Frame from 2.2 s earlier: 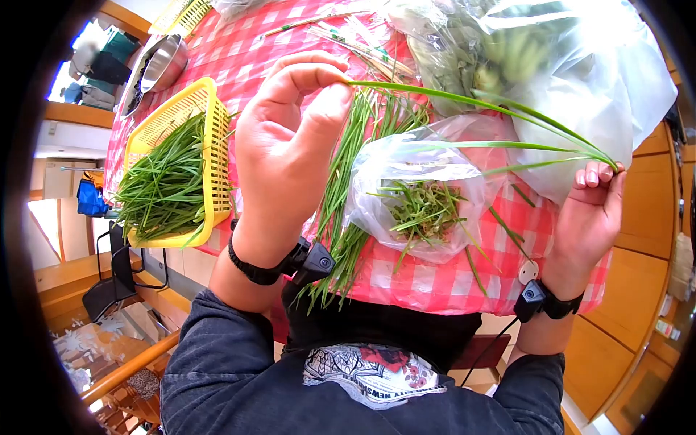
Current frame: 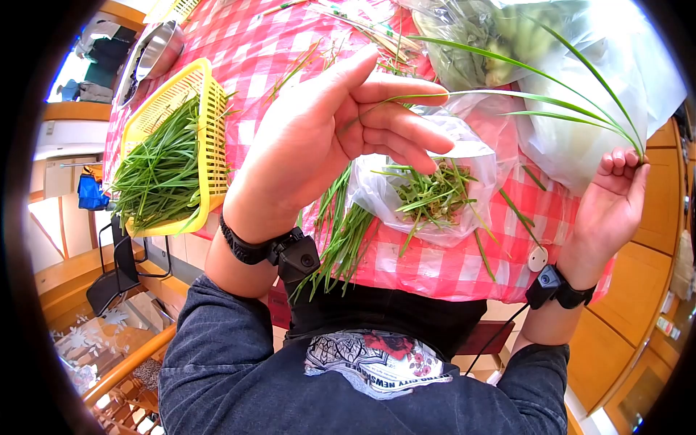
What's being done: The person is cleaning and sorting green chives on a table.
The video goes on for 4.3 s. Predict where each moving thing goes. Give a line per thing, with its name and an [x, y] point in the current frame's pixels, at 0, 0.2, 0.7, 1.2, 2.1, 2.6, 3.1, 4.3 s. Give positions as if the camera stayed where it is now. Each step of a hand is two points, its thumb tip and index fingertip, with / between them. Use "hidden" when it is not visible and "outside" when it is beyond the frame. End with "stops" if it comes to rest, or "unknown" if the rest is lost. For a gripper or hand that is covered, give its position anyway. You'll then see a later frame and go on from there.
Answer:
chive stalk with several long leaves: [565, 100] [567, 102] [573, 94] [573, 92] [579, 93] [579, 78] [559, 75] [486, 186]
left hand: [355, 46]/[435, 92] [357, 46]/[438, 93] [383, 74]/[407, 58] [388, 92]/[396, 85] [378, 93]/[386, 92] [410, 99]/[425, 89] [451, 161]/[450, 146] [456, 188]/[475, 153]
right hand: [646, 169]/[633, 157] [647, 169]/[634, 157] [651, 172]/[637, 160] [652, 173]/[641, 162] [652, 172]/[642, 161] [652, 174]/[644, 154] [642, 170]/[634, 147] [522, 205]/[525, 191]

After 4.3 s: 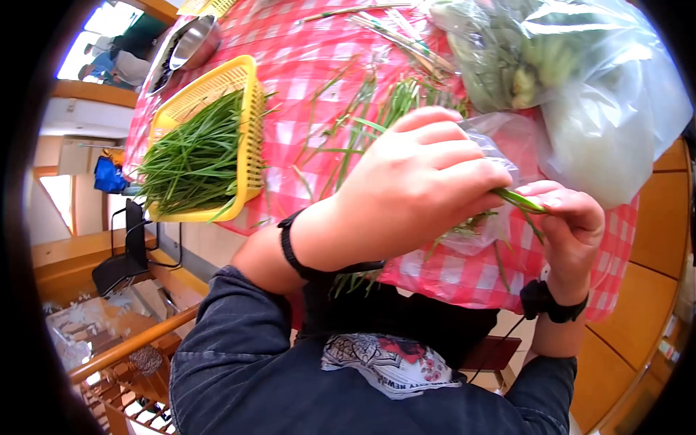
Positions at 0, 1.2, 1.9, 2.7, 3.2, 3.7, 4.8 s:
left hand: [486, 197]/[504, 168] [111, 180]/[111, 170] [359, 141]/[340, 132] [363, 91]/[353, 79] [378, 80]/[361, 70] [377, 63]/[363, 56] [499, 134]/[508, 123]
right hand: [541, 215]/[544, 203] [586, 172]/[570, 187] [571, 173]/[553, 191] [555, 174]/[544, 188] [552, 177]/[543, 189] [553, 179]/[543, 188] [551, 182]/[541, 183]

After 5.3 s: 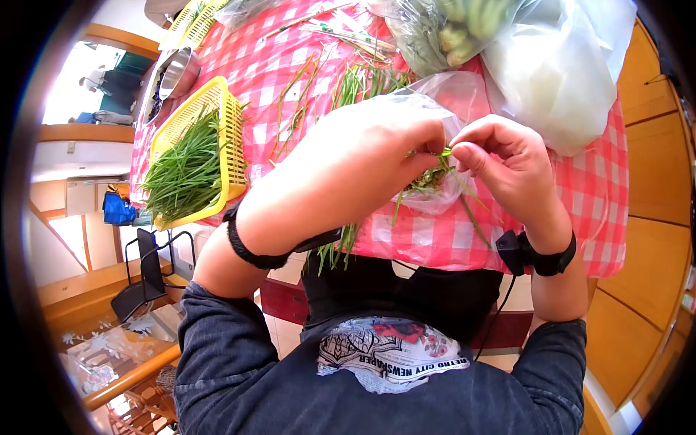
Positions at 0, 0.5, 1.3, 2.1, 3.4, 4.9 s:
chive stalk with one long leaf: [445, 153] [422, 142] [404, 136] [375, 106] [409, 131] [410, 129]
left hand: [428, 161]/[432, 139] [413, 158]/[424, 138] [389, 130]/[381, 141] [358, 94]/[361, 120] [398, 140]/[399, 133] [398, 134]/[392, 138]
right hand: [457, 149]/[453, 138] [461, 136]/[458, 134] [419, 139]/[421, 135] [434, 141]/[441, 148] [427, 140]/[427, 128] [439, 127]/[434, 124]

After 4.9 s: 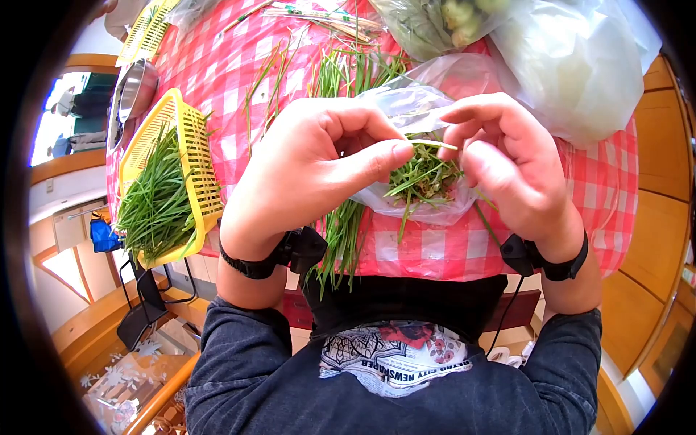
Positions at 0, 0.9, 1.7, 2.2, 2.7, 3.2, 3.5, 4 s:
chive stalk with one long leaf: [422, 141] [416, 128] [420, 144] [431, 147] [440, 82] [443, 98] [442, 122] [431, 123]
left hand: [407, 151]/[398, 153] [401, 134]/[395, 143] [411, 155]/[400, 160] [416, 159]/[409, 166] [369, 92]/[389, 79] [389, 118]/[399, 82] [412, 145]/[409, 139] [414, 166]/[412, 156]
right hand: [465, 141]/[456, 135] [455, 167]/[468, 173] [478, 128]/[472, 127] [455, 154]/[449, 129] [533, 83]/[518, 78] [555, 76]/[533, 74] [518, 93]/[504, 91] [515, 98]/[502, 92]

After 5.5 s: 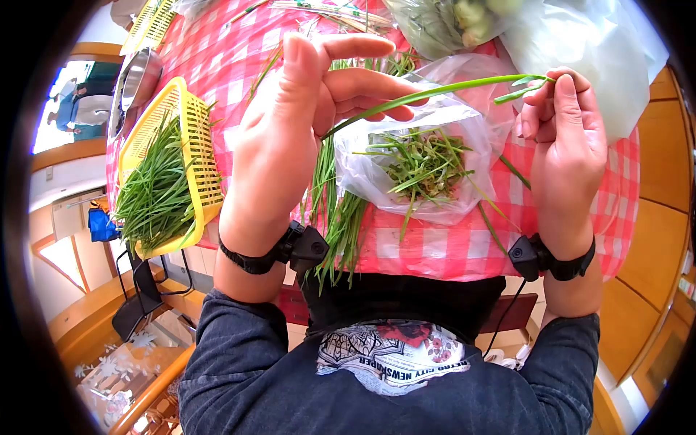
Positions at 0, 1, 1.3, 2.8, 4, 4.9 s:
chive stalk with one long leaf: [430, 92] [469, 131] [472, 158] [463, 147] [424, 190] [424, 187]
left hand: [272, 27]/[386, 53] [417, 159]/[416, 162] [412, 177]/[414, 182] [354, 70]/[366, 18] [436, 167]/[433, 165] [437, 161]/[433, 159]
right hand: [567, 79]/[545, 73] [587, 65]/[568, 56] [613, 76]/[594, 63] [584, 85]/[567, 71] [458, 166]/[447, 144] [470, 152]/[455, 145]

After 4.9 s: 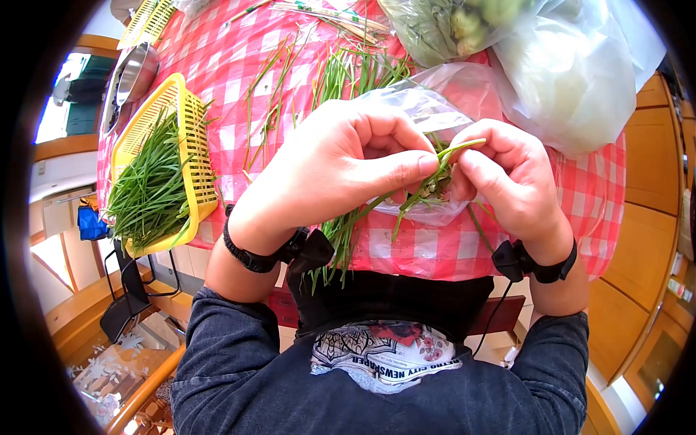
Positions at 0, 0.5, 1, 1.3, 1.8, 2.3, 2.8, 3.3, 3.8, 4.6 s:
chive stalk with one long leaf: [419, 187] [417, 167] [418, 161] [416, 164] [338, 146] hidden hidden hidden hidden hidden
left hand: [432, 163]/[428, 161] [427, 144]/[423, 144] [425, 137]/[422, 140] [424, 139]/[421, 142] [350, 75]/[363, 73] [73, 202]/[79, 197] [182, 121]/[197, 139] [345, 82]/[315, 80] [333, 67]/[317, 67] [451, 128]/[450, 110]
right hand: [462, 155]/[448, 149] [467, 140]/[454, 155] [482, 153]/[478, 144] [474, 162]/[473, 156] [471, 132]/[458, 143] [474, 123]/[468, 147] [485, 121]/[475, 138] [480, 123]/[477, 144] [479, 125]/[478, 143] [490, 132]/[474, 119]

